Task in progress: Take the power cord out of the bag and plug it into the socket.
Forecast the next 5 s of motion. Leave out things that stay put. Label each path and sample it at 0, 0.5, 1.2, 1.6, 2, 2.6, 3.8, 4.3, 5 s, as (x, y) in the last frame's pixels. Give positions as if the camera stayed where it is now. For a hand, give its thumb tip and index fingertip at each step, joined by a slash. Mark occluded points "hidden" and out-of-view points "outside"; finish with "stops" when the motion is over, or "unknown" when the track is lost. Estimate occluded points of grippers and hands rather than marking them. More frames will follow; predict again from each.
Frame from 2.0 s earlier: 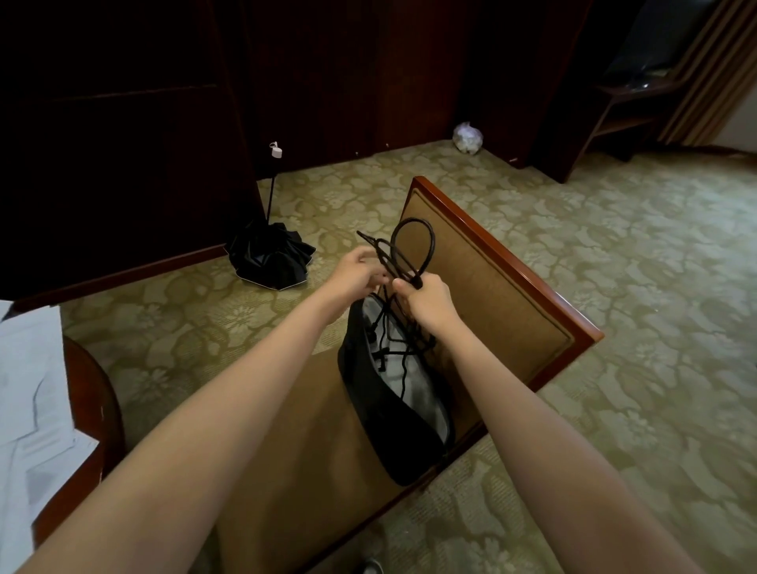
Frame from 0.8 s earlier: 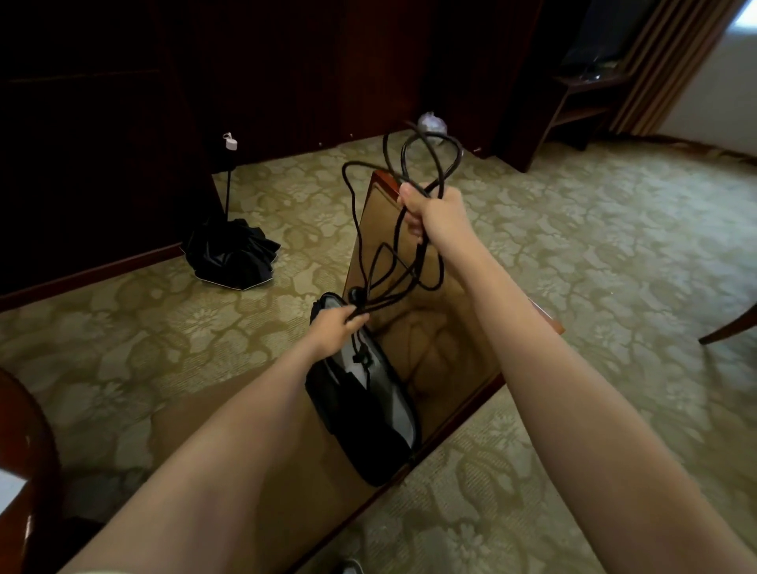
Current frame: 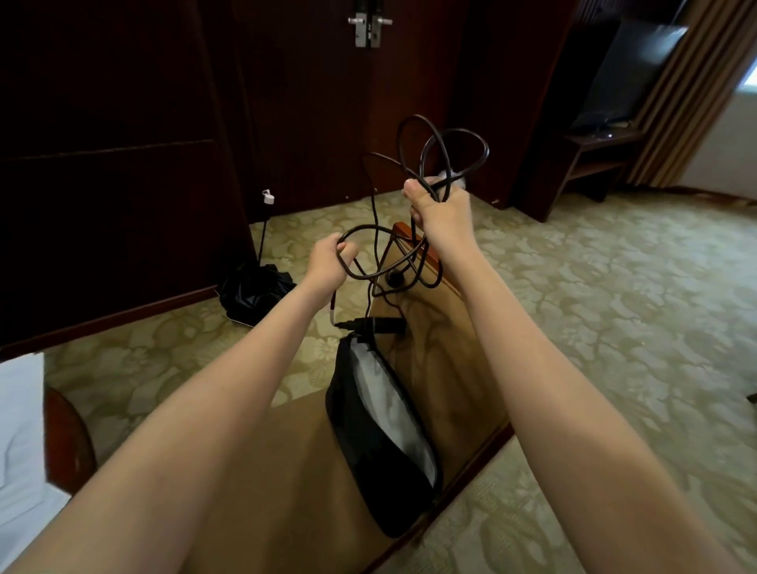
black power cord with adapter: (393, 246) (307, 225) outside outside outside outside outside outside outside
left hand: (351, 249)/(351, 253) (245, 214)/(241, 225) outside outside outside outside outside outside outside
right hand: (407, 180)/(406, 192) (302, 160)/(298, 170) outside outside outside outside outside outside outside

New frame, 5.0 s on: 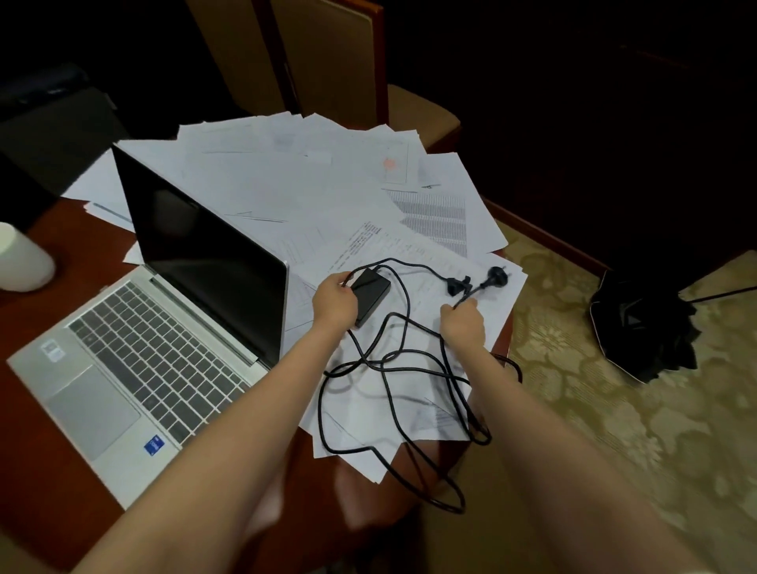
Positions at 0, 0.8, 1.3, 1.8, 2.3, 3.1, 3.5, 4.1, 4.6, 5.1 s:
black power cord with adapter: (393, 331) (386, 335) (364, 349) (360, 348) (353, 345) (368, 327) (370, 327) (372, 325) (377, 324) (381, 339)
left hand: (337, 288)/(348, 273) (354, 334)/(376, 324) (217, 245)/(270, 251) (185, 326)/(203, 318) (210, 359)/(217, 349) (260, 406)/(260, 358) (271, 399)/(264, 359) (276, 384)/(255, 369) (292, 374)/(296, 377) (345, 338)/(325, 322)
right hand: (451, 309)/(463, 310) (390, 242)/(374, 238) (275, 386)/(296, 383) (275, 407)/(267, 361) (207, 373)/(209, 369) (285, 381)/(277, 384) (285, 379)/(277, 380) (288, 367)/(282, 367) (343, 340)/(328, 328) (420, 336)/(427, 311)

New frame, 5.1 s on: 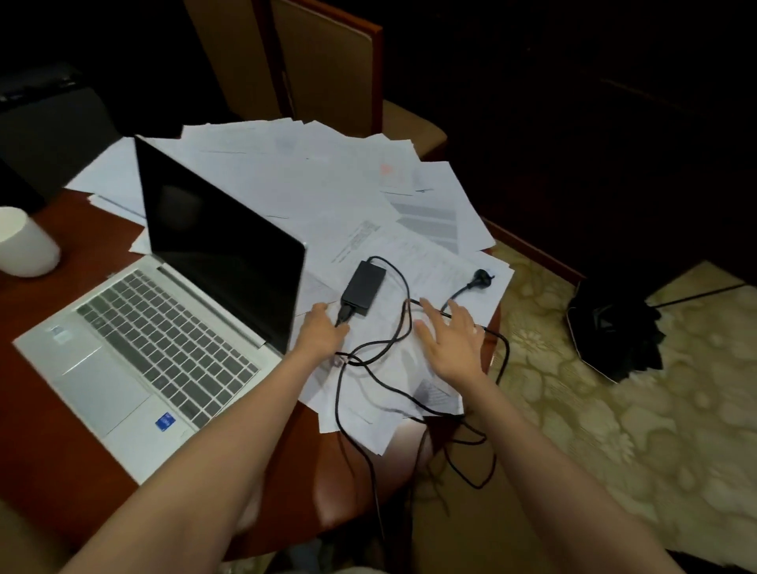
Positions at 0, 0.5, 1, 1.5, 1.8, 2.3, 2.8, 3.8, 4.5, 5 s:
black power cord with adapter: (381, 325) (395, 327) (400, 336) (438, 328) (464, 269) (464, 117) outside outside outside outside
left hand: (349, 324)/(328, 310) (368, 320)/(362, 336) (371, 333)/(368, 341) (413, 334)/(418, 341) (441, 277)/(445, 283) (444, 154)/(460, 154) (343, 35)/(353, 26) (74, 10)/(59, 8) outside outside
right hand: (420, 319)/(425, 299) (464, 348)/(478, 354) (458, 354)/(464, 364) (476, 329)/(480, 352) (496, 282)/(505, 304) (458, 143)/(457, 147) (349, 16)/outside outside outside outside

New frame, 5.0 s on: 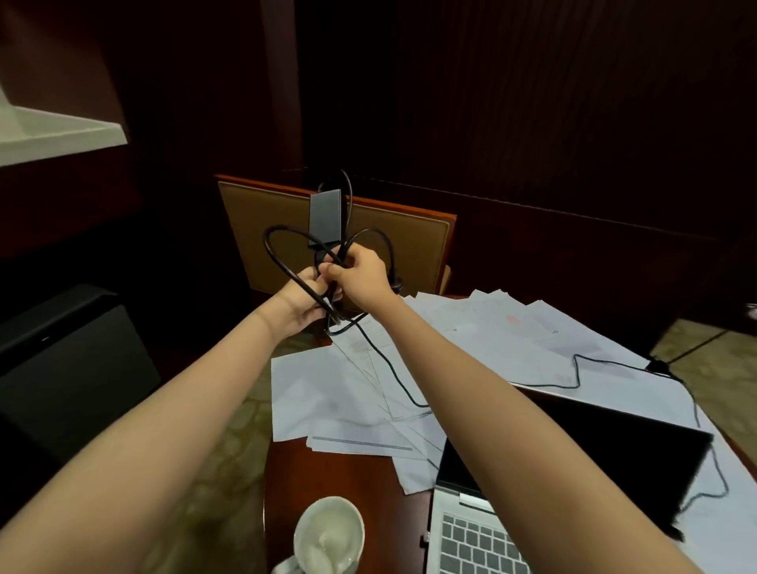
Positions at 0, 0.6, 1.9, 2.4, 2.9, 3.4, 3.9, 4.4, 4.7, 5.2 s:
black power cord with adapter: (328, 234) (214, 255) outside outside outside outside outside outside outside outside
left hand: (329, 274)/(341, 268) (223, 302)/(227, 297) outside outside outside outside outside outside outside outside
right hand: (326, 265)/(327, 259) (228, 295)/(227, 288) outside outside outside outside outside outside outside outside

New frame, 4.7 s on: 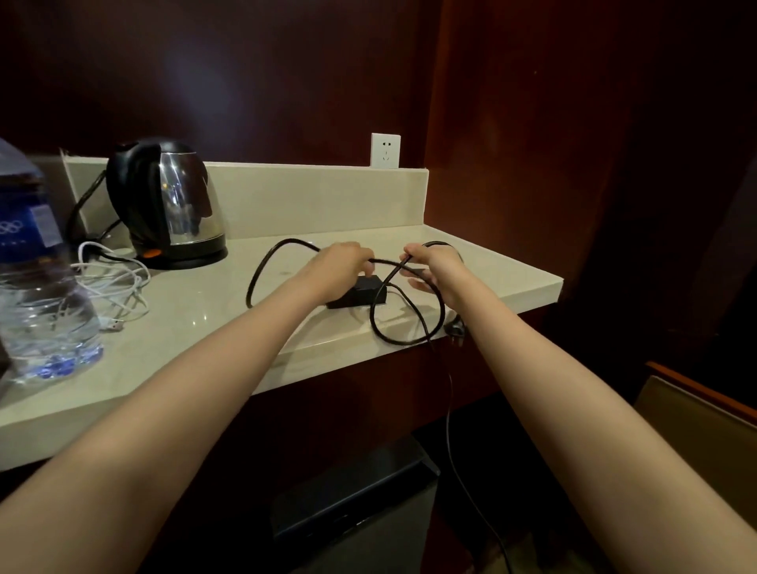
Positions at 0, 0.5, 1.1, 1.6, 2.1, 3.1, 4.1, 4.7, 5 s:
black power cord with adapter: (358, 291) (370, 292) (360, 261) (332, 257) (333, 246) (343, 257) (349, 254) stops
left hand: (358, 263)/(366, 268) (382, 295)/(370, 272) (360, 263)/(348, 245) (360, 262)/(365, 244) (383, 207)/(373, 222) (363, 207)/(369, 214) (385, 174)/(392, 160) (406, 165)/(408, 176) (404, 190)/(406, 195)
right hand: (406, 248)/(403, 253) (398, 269)/(405, 282) (398, 240)/(397, 250) (372, 221)/(372, 223) (400, 181)/(393, 188) (424, 167)/(418, 167) (396, 177)/(387, 173) (396, 168)/(395, 172) (394, 165)/(395, 167)

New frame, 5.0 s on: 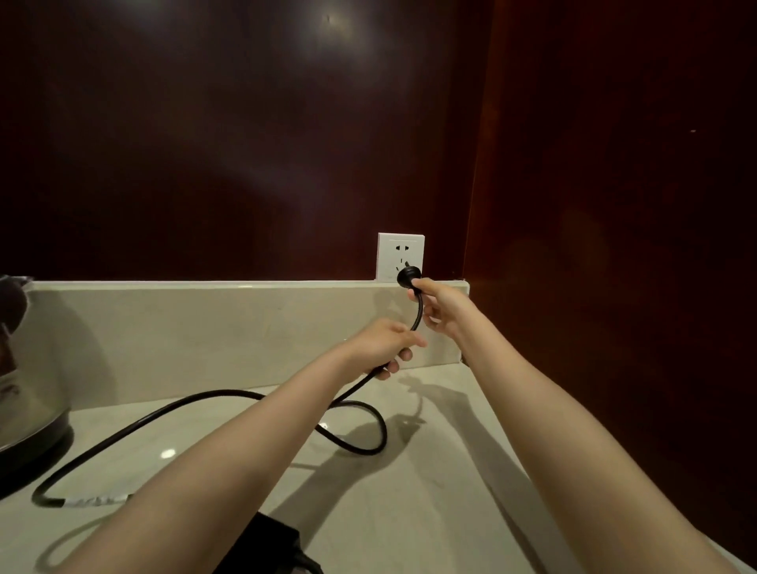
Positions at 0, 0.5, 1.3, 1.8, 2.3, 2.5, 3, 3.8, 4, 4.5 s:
black power cord with adapter: (284, 509) (276, 493) (264, 508) (261, 521) (268, 545) (262, 552) outside stops
left hand: (421, 334)/(425, 345) (394, 316)/(395, 330) (391, 300)/(397, 309) (379, 293)/(388, 301) (382, 312)/(391, 301) (392, 323)/(400, 307) (427, 415)/(457, 374) outside unknown
right hand: (408, 284)/(409, 287) (406, 274)/(415, 280) (402, 262)/(417, 264) (403, 263)/(416, 269) (421, 271)/(426, 284) (435, 299)/(443, 301) (520, 410)/(522, 376) outside unknown

